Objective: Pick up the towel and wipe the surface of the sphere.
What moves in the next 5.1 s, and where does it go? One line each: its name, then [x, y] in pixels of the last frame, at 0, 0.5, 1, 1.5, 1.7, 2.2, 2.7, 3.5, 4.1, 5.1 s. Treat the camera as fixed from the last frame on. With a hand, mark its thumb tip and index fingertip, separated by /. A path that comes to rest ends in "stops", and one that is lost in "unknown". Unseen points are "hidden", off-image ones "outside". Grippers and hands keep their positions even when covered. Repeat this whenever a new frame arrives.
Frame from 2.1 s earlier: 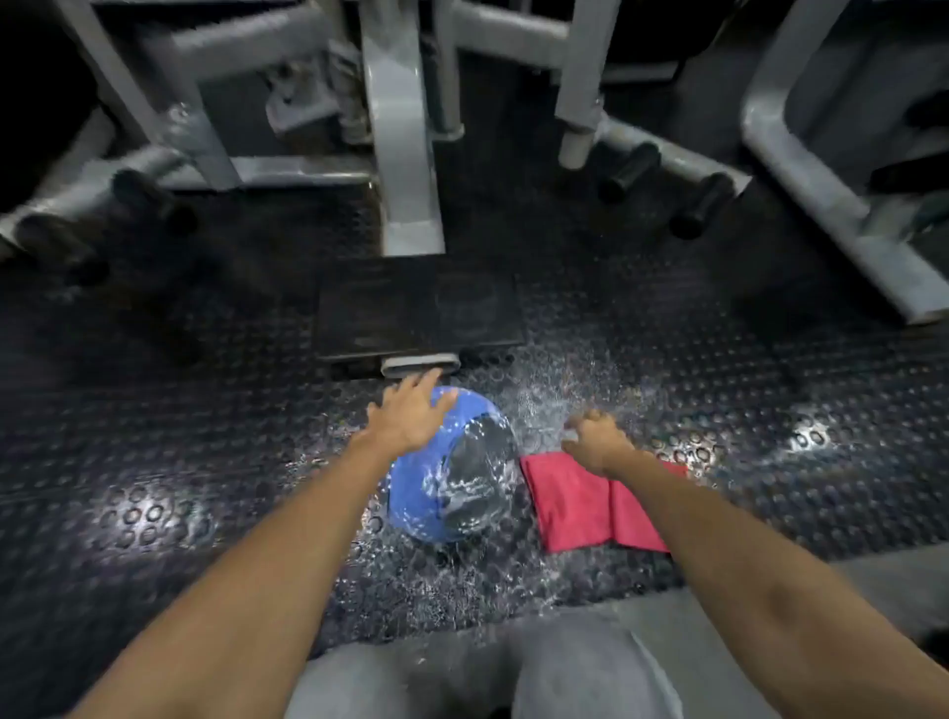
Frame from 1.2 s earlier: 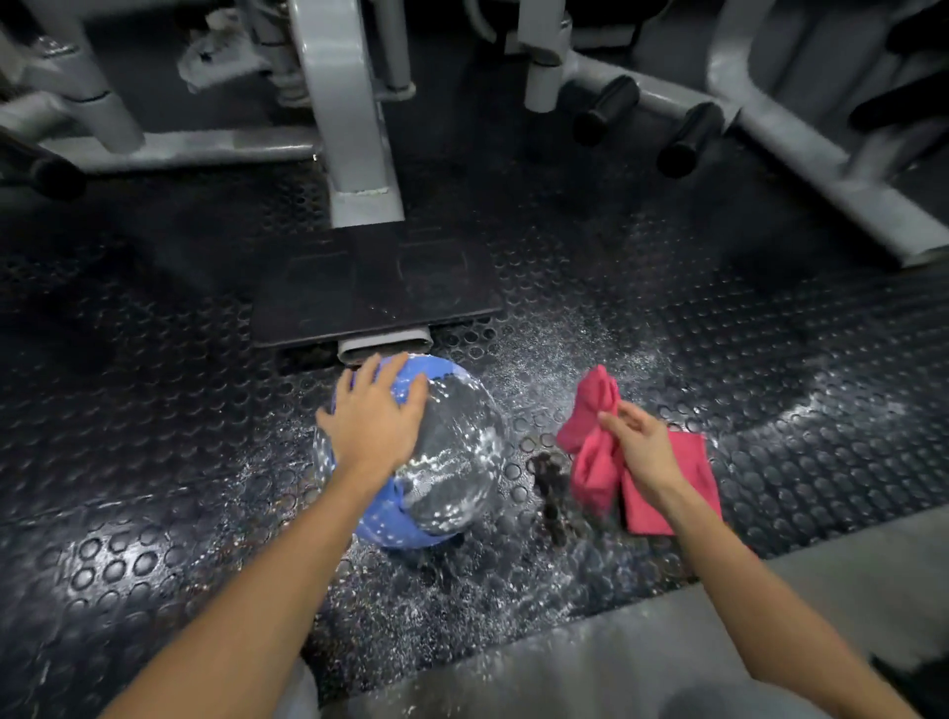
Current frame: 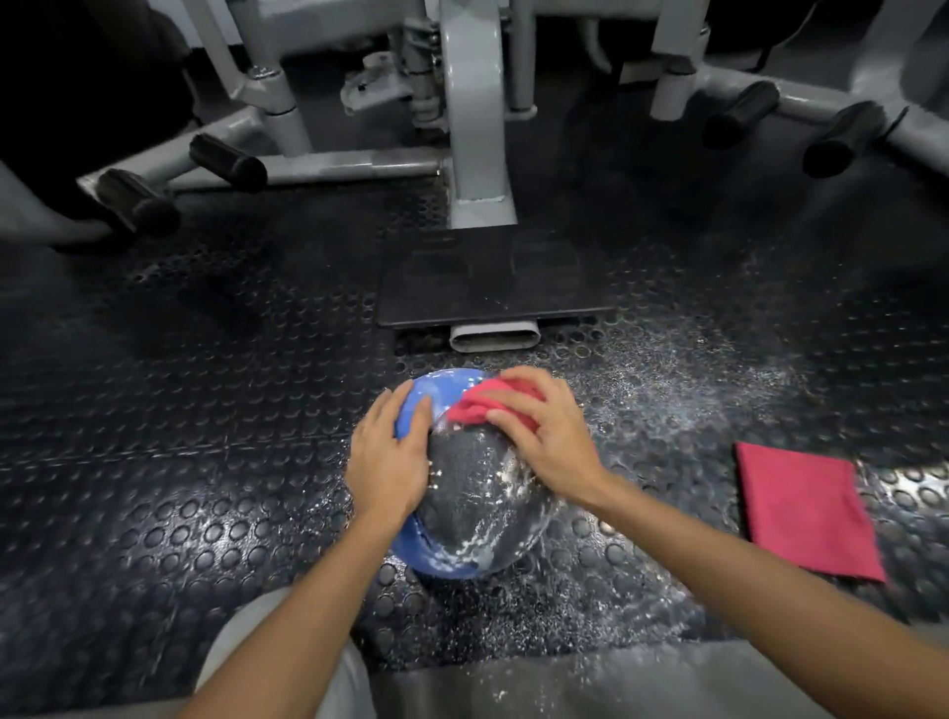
blue and black medicine ball: [472, 474] [485, 476] [479, 476] [478, 479] [479, 477] [472, 475] [458, 474] [501, 451] [483, 447] [483, 454]
pink towel: [497, 400] [564, 415] [520, 405] [493, 423] [543, 419] [563, 430] [542, 439] [567, 395] [492, 428] [515, 376]
left hand: [422, 396]/[406, 379] [446, 397]/[431, 373] [438, 399]/[430, 376] [435, 396]/[430, 373] [423, 403]/[422, 378] [404, 406]/[405, 382] [386, 407]/[390, 384] [453, 366]/[462, 345] [420, 369]/[435, 350] [414, 388]/[425, 365]
right hand: [487, 405]/[475, 389] [532, 383]/[519, 370] [501, 401]/[482, 401] [475, 444]/[455, 429] [532, 407]/[520, 386] [545, 401]/[532, 382] [520, 412]/[505, 391] [539, 358]/[527, 344] [477, 454]/[458, 439] [498, 376]/[485, 367]

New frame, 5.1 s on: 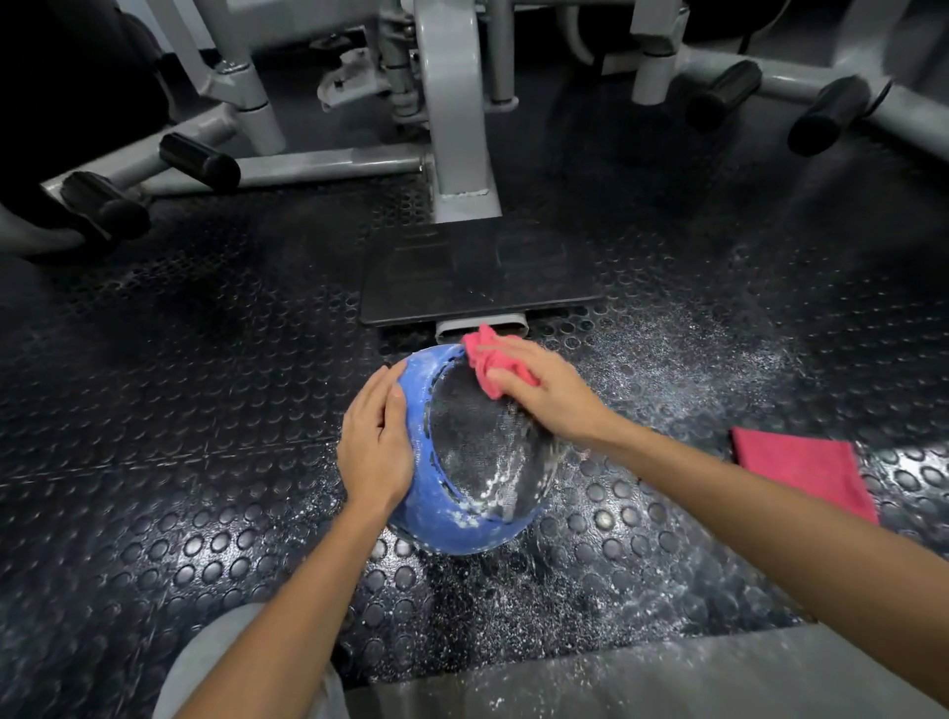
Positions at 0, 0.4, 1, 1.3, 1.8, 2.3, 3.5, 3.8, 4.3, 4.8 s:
blue and black medicine ball: [466, 449] [468, 450] [459, 473] [471, 502] [468, 507] [448, 504] [405, 483] [414, 474] [439, 465] [438, 444]
pink towel: [497, 365] [477, 368] [583, 371] [489, 401] [495, 382] [531, 419] [425, 391] [470, 382] [472, 390] [455, 341]
left hand: [393, 383]/[405, 359] [396, 389]/[407, 361] [384, 431]/[390, 409] [437, 400]/[427, 379] [423, 420]/[418, 391] [391, 415]/[401, 393] [349, 399]/[361, 373] [361, 383]/[373, 361] [402, 372]/[414, 352] [393, 339]/[407, 331]
right hand: [480, 366]/[467, 358] [469, 391]/[461, 362] [547, 330]/[542, 331] [470, 409]/[477, 410] [477, 387]/[484, 382] [509, 385]/[513, 399] [422, 394]/[420, 392] [435, 377]/[446, 388] [471, 377]/[458, 362] [451, 365]/[443, 358]

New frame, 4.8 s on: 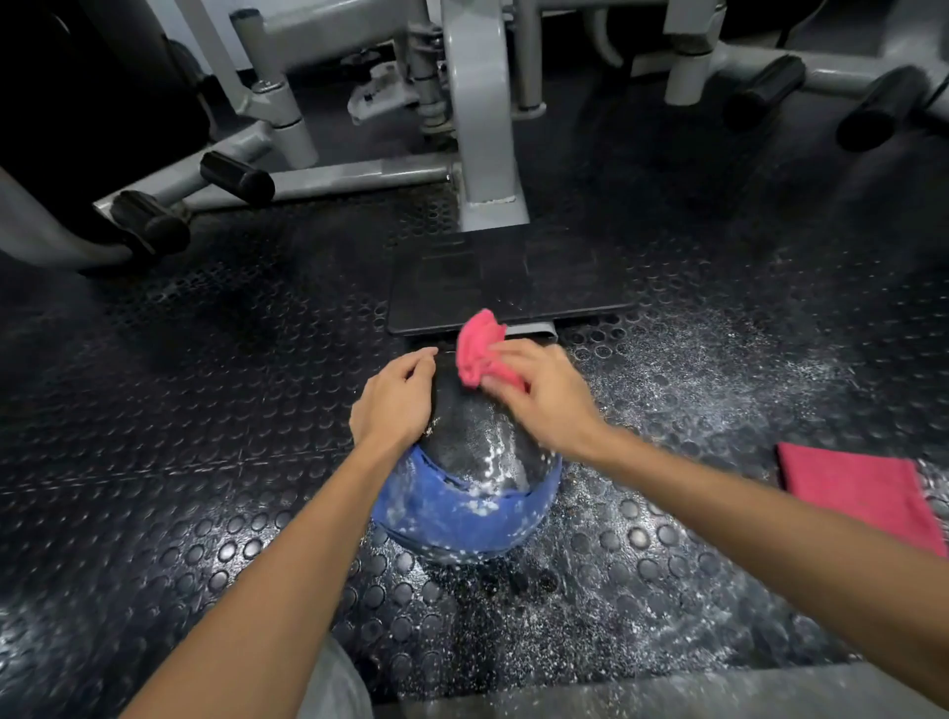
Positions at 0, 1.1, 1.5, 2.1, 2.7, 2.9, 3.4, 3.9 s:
pink towel: [485, 353] [462, 371] [468, 390] [497, 356] [483, 390] [492, 373] [521, 364] [523, 373]
left hand: [421, 351]/[435, 342] [406, 364]/[426, 355] [405, 362]/[423, 354] [401, 357]/[413, 348] [402, 354]/[419, 344] [397, 357]/[413, 347] [387, 363]/[409, 349] [384, 365]/[406, 349]
right hand: [481, 377]/[472, 370] [470, 381]/[452, 382] [484, 415]/[457, 405] [497, 361]/[490, 360] [487, 419]/[456, 386] [497, 390]/[477, 372] [519, 371]/[506, 364] [534, 386]/[513, 357]

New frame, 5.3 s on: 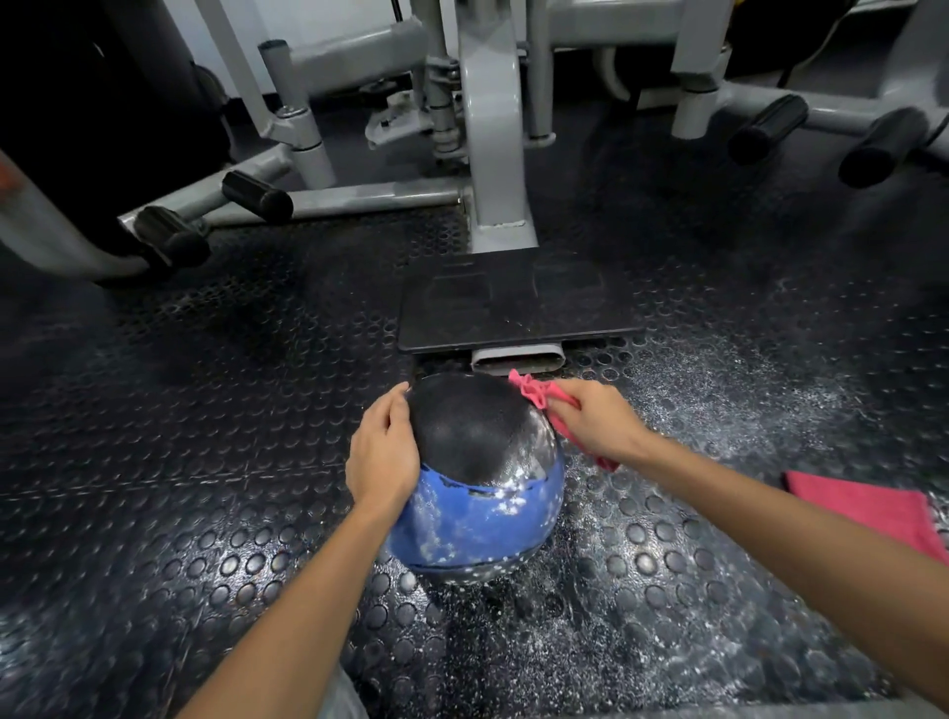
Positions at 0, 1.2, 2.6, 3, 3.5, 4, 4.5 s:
blue and black medicine ball: [472, 477] [470, 516] [453, 503] [442, 495] [435, 485] [439, 477] [436, 475]
pink towel: [553, 406] [490, 395] [508, 406] [487, 395] [493, 387] [467, 378] [501, 394]
left hand: [391, 393]/[405, 376] [411, 434]/[407, 407] [413, 422]/[421, 393] [382, 413]/[388, 390] [389, 397]/[389, 379] [392, 391]/[384, 375] [394, 387]/[383, 373]
right hand: [542, 396]/[546, 421] [485, 395]/[478, 394] [512, 416]/[504, 386] [486, 407]/[477, 384] [488, 385]/[479, 370] [460, 387]/[449, 370] [492, 410]/[485, 383]

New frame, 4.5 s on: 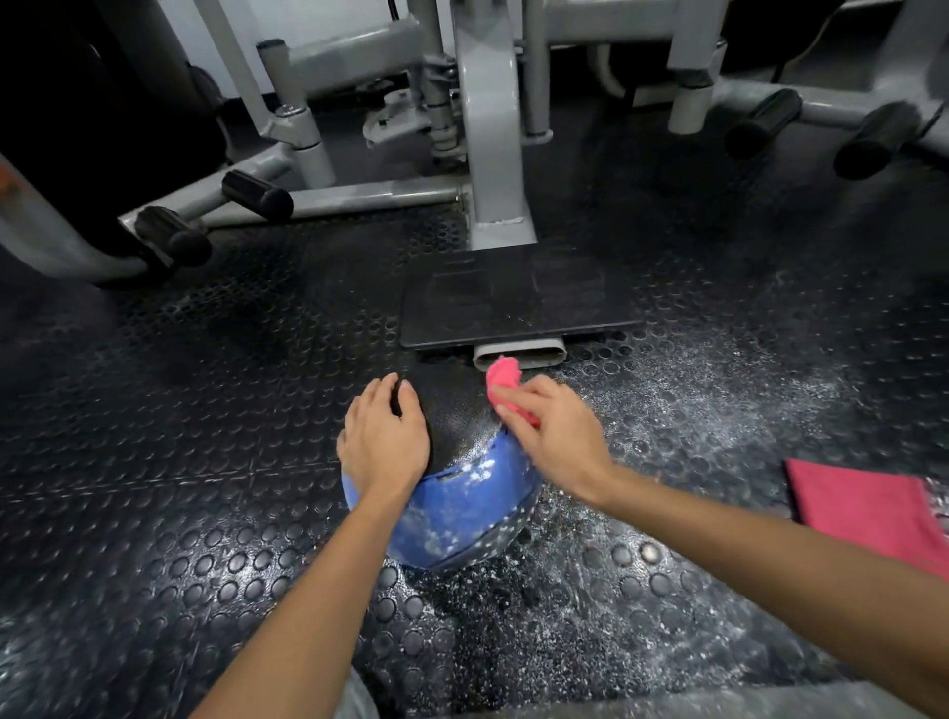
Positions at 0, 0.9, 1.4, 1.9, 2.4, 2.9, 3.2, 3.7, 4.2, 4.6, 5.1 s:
blue and black medicine ball: [443, 467] [441, 457] [436, 457] [462, 487] [494, 514] [514, 495] [515, 505] [543, 485] [576, 490] [573, 482] [570, 468]
pink towel: [507, 385] [511, 380] [478, 394] [552, 402] [632, 398] [545, 410] [580, 414] [552, 378] [552, 414] [587, 390] [561, 400]
left hand: [400, 381]/[389, 367] [391, 372]/[380, 366] [388, 375]/[379, 367] [446, 433]/[431, 407] [429, 452]/[396, 410] [476, 434]/[454, 397] [476, 456]/[457, 418] [448, 448]/[438, 423] [522, 451]/[489, 409] [507, 431]/[491, 394] [489, 403]/[481, 379]
right hand: [498, 401]/[491, 376] [502, 387]/[495, 367] [465, 427]/[453, 406] [535, 382]/[523, 374] [644, 364]/[624, 338] [536, 380]/[527, 364] [554, 377]/[536, 363] [534, 375]/[524, 361] [531, 425]/[515, 415] [580, 405]/[564, 388] [557, 421]/[538, 407]

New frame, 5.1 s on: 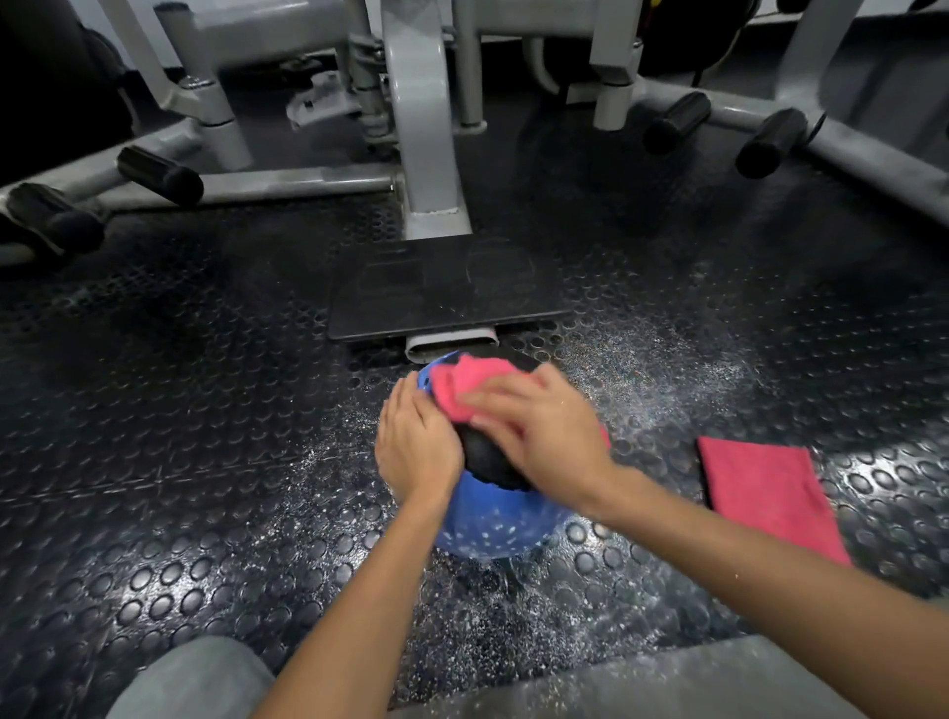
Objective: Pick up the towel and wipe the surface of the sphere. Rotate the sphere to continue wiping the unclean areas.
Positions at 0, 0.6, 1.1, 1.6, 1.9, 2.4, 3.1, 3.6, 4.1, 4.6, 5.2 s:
blue and black medicine ball: [494, 455] [455, 441] [416, 478] [381, 491] [378, 489] [377, 491] [392, 489] [376, 487] [353, 487] [360, 480] [363, 492]
pink towel: [477, 387] [471, 382] [466, 396] [406, 414] [403, 409] [401, 406] [414, 393] [414, 413] [390, 415] [458, 422] [382, 411]
left hand: [411, 393]/[405, 370] [375, 390]/[382, 376] [317, 488]/[327, 465] [370, 418]/[341, 392] [367, 426]/[340, 400] [366, 423]/[339, 393] [392, 420]/[368, 399] [351, 408]/[335, 380] [289, 422]/[274, 395] [307, 408]/[286, 387] [321, 432]/[299, 400]
right hand: [473, 408]/[456, 395] [474, 410]/[460, 391] [473, 402]/[461, 381] [406, 436]/[391, 411] [405, 426]/[389, 406] [404, 420]/[387, 403] [404, 390]/[388, 372] [413, 431]/[399, 403] [390, 425]/[378, 400] [447, 396]/[438, 383] [378, 426]/[360, 406]

